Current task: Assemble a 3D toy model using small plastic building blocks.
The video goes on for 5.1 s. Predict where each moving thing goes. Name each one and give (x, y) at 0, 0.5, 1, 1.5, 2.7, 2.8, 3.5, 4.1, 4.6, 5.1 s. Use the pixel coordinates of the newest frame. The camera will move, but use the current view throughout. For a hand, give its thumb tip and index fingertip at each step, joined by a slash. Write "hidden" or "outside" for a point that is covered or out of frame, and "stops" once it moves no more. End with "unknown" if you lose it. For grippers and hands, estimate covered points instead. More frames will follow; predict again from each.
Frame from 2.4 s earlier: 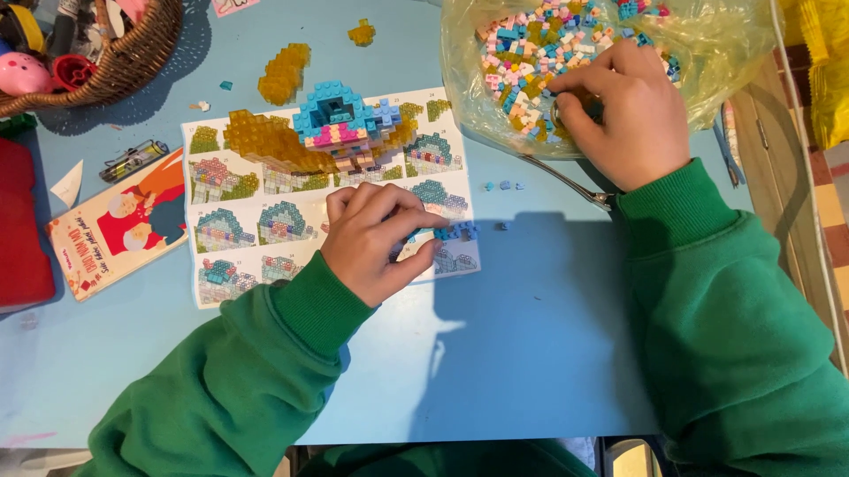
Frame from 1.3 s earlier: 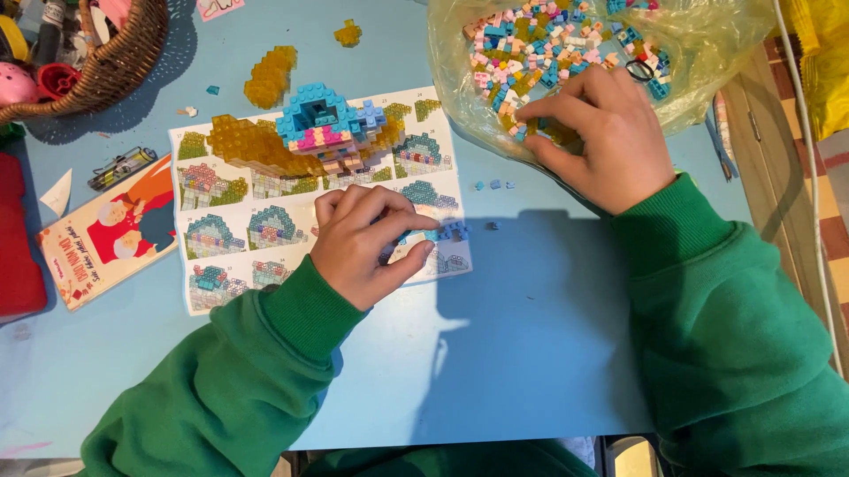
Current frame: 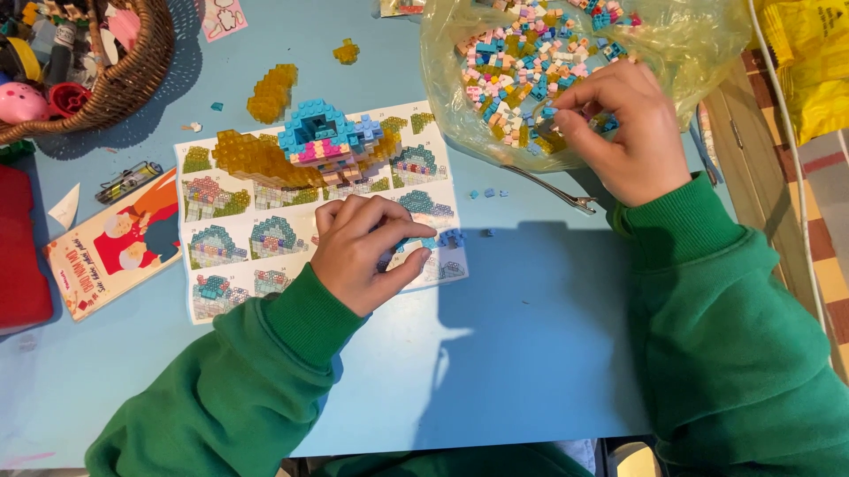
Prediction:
right hand: (562, 111)/(562, 108) (633, 126)/(651, 119) (625, 120)/(615, 106) (636, 105)/(638, 76) (675, 89)/(662, 50) (675, 87)/(667, 49) (680, 66)/(677, 45) (677, 67)/(677, 56) (662, 65)/(646, 67) (581, 93)/(590, 79)

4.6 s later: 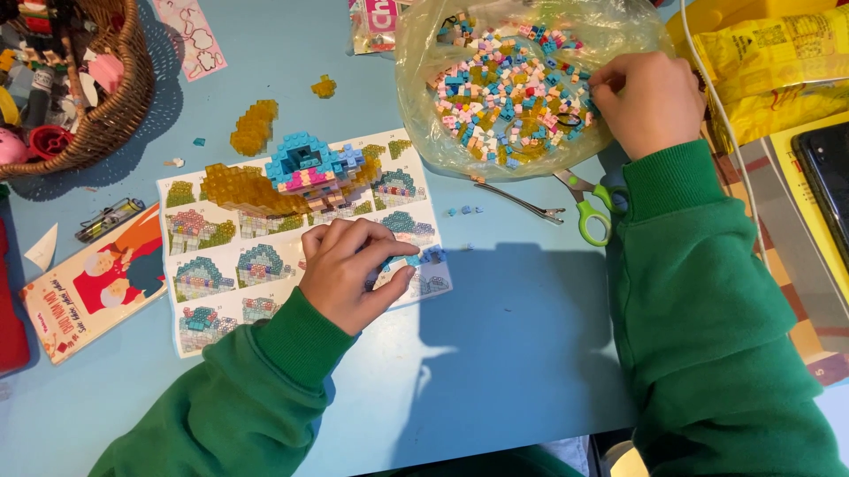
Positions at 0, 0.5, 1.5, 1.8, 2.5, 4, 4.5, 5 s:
tiny blue brick: hidden (538, 109) (422, 285) hidden hidden hidden hidden hidden
left hand: (412, 269)/(415, 255) (413, 270)/(416, 254) (413, 282)/(407, 283) (403, 265)/(392, 269) (411, 255)/(403, 264) (418, 246)/(414, 262) (412, 267)/(416, 263) (396, 265)/(395, 252)
right hand: (610, 85)/(597, 88) (541, 112)/(548, 99) (434, 288)/(433, 275) (449, 257)/(437, 233) (450, 254)/(440, 239) (450, 253)/(440, 238) (447, 257)/(438, 240) (444, 259)/(429, 240)

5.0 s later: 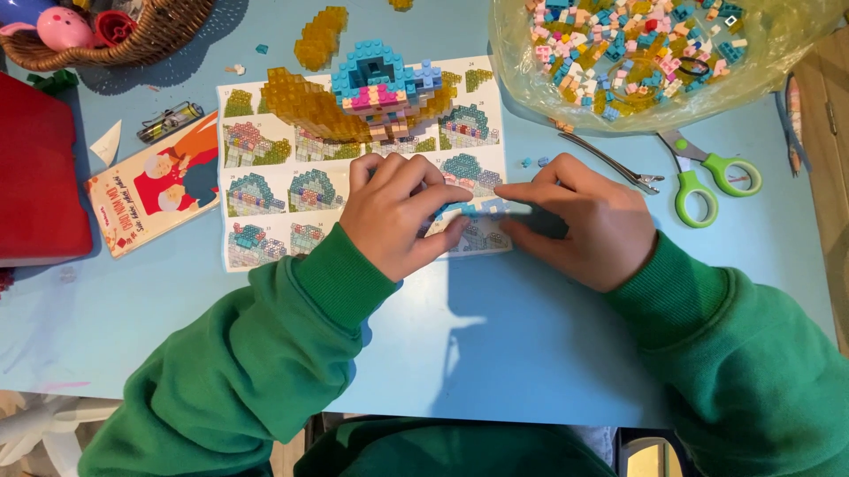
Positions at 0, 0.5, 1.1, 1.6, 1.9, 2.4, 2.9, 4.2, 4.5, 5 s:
small flat blue block assembly: (478, 208) (477, 211) (471, 213) (469, 210) (470, 212) (471, 217) (477, 223) stops
left hand: (460, 216)/(462, 201) (469, 218)/(466, 198) (465, 220)/(464, 200) (461, 222)/(460, 198) (461, 222)/(460, 201) (461, 227)/(463, 204) stops
right hand: (515, 217)/(502, 194) (552, 188)/(542, 173) (686, 83)/(709, 77) (736, 53)/(736, 16) outside (741, 10)/outside outside outside outside outside

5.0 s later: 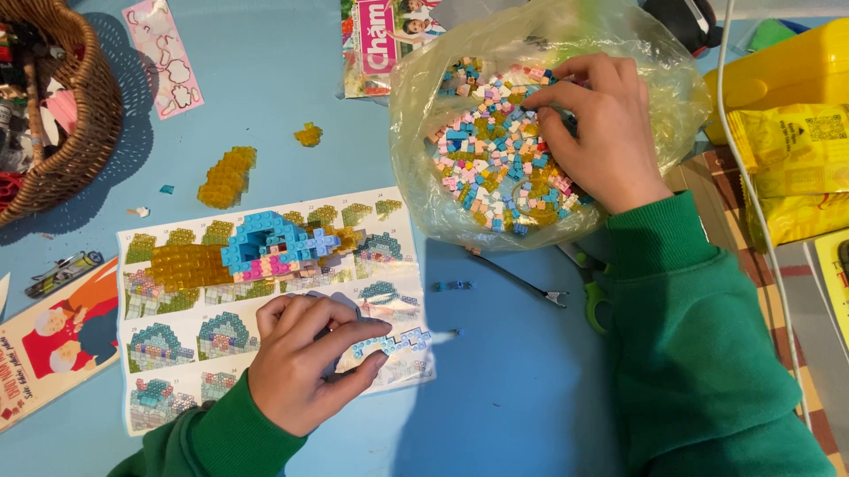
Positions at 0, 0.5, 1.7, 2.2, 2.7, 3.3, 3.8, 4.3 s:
small flat blue block assembly: (395, 343) (394, 342) (390, 342) (387, 341) (374, 343) stops
tiny light blue brick: hidden hidden hidden hidden (414, 238) (370, 338) (364, 356) (363, 363)
left hand: (382, 355)/(385, 330) (383, 354)/(385, 330) (382, 355)/(381, 330) (380, 353)/(381, 329) (368, 340)/(365, 307) (353, 338)/(365, 330) (352, 354)/(360, 344) (357, 358)/(359, 350)
right hand: (548, 107)/(530, 105) (542, 123)/(500, 121) (512, 114)/(485, 104) (495, 123)/(490, 115) (413, 248)/(440, 224) (375, 349)/(387, 333) (366, 367)/(370, 351) (355, 368)/(383, 363)

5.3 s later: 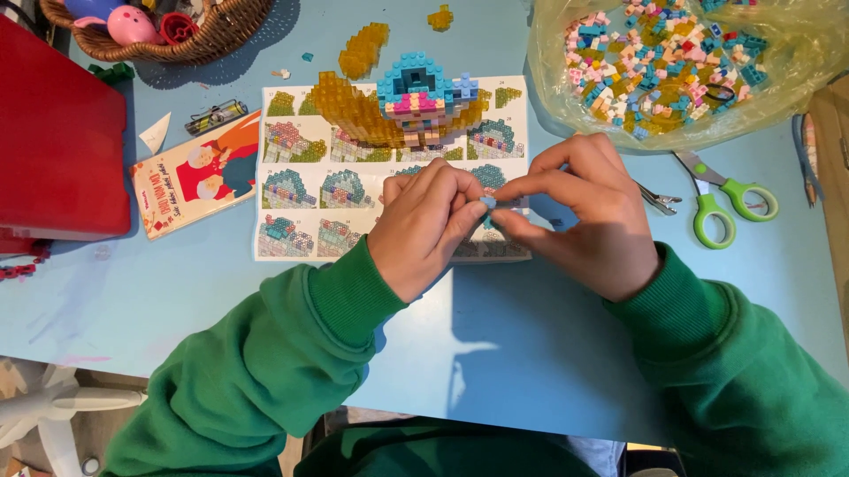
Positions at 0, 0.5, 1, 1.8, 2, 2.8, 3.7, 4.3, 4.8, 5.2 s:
small flat blue block assembly: (490, 223) (490, 223) (490, 223) (490, 223) (490, 223) (490, 223) (495, 219) (499, 217) (500, 217) (506, 219)
tiny light blue brick: (488, 201) (494, 204) (491, 203) (497, 164) (489, 175) (494, 187) (495, 212) (502, 217) hidden hidden
left hand: (478, 203)/(476, 206) (480, 208)/(481, 206) (481, 208)/(480, 203) (489, 168)/(483, 170) (480, 162)/(470, 171) (484, 186)/(485, 192) (486, 217)/(486, 206) (494, 226)/(491, 222) (497, 219)/(487, 222) (488, 217)/(474, 229)
right hand: (495, 211)/(503, 191) (498, 213)/(502, 196) (498, 212)/(502, 193) (498, 171)/(506, 155) (493, 182)/(507, 169) (486, 185)/(508, 178) (506, 218)/(505, 194) (517, 226)/(515, 202) stops

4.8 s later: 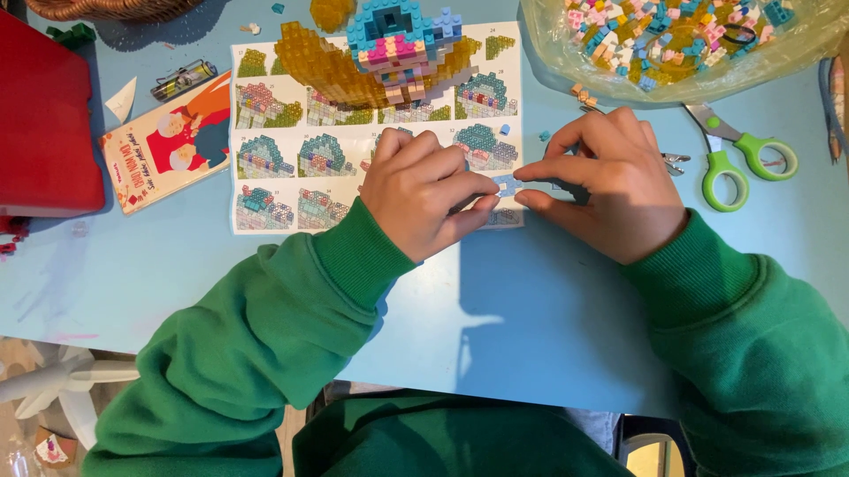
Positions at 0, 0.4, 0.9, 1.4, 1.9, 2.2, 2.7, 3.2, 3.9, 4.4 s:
left hand: (498, 189)/(487, 192) (488, 187)/(473, 201) (493, 183)/(494, 211) (479, 171)/(483, 207) (514, 207)/(481, 200) (482, 193)/(478, 194) (482, 187)/(478, 190) (483, 183)/(469, 191) stops

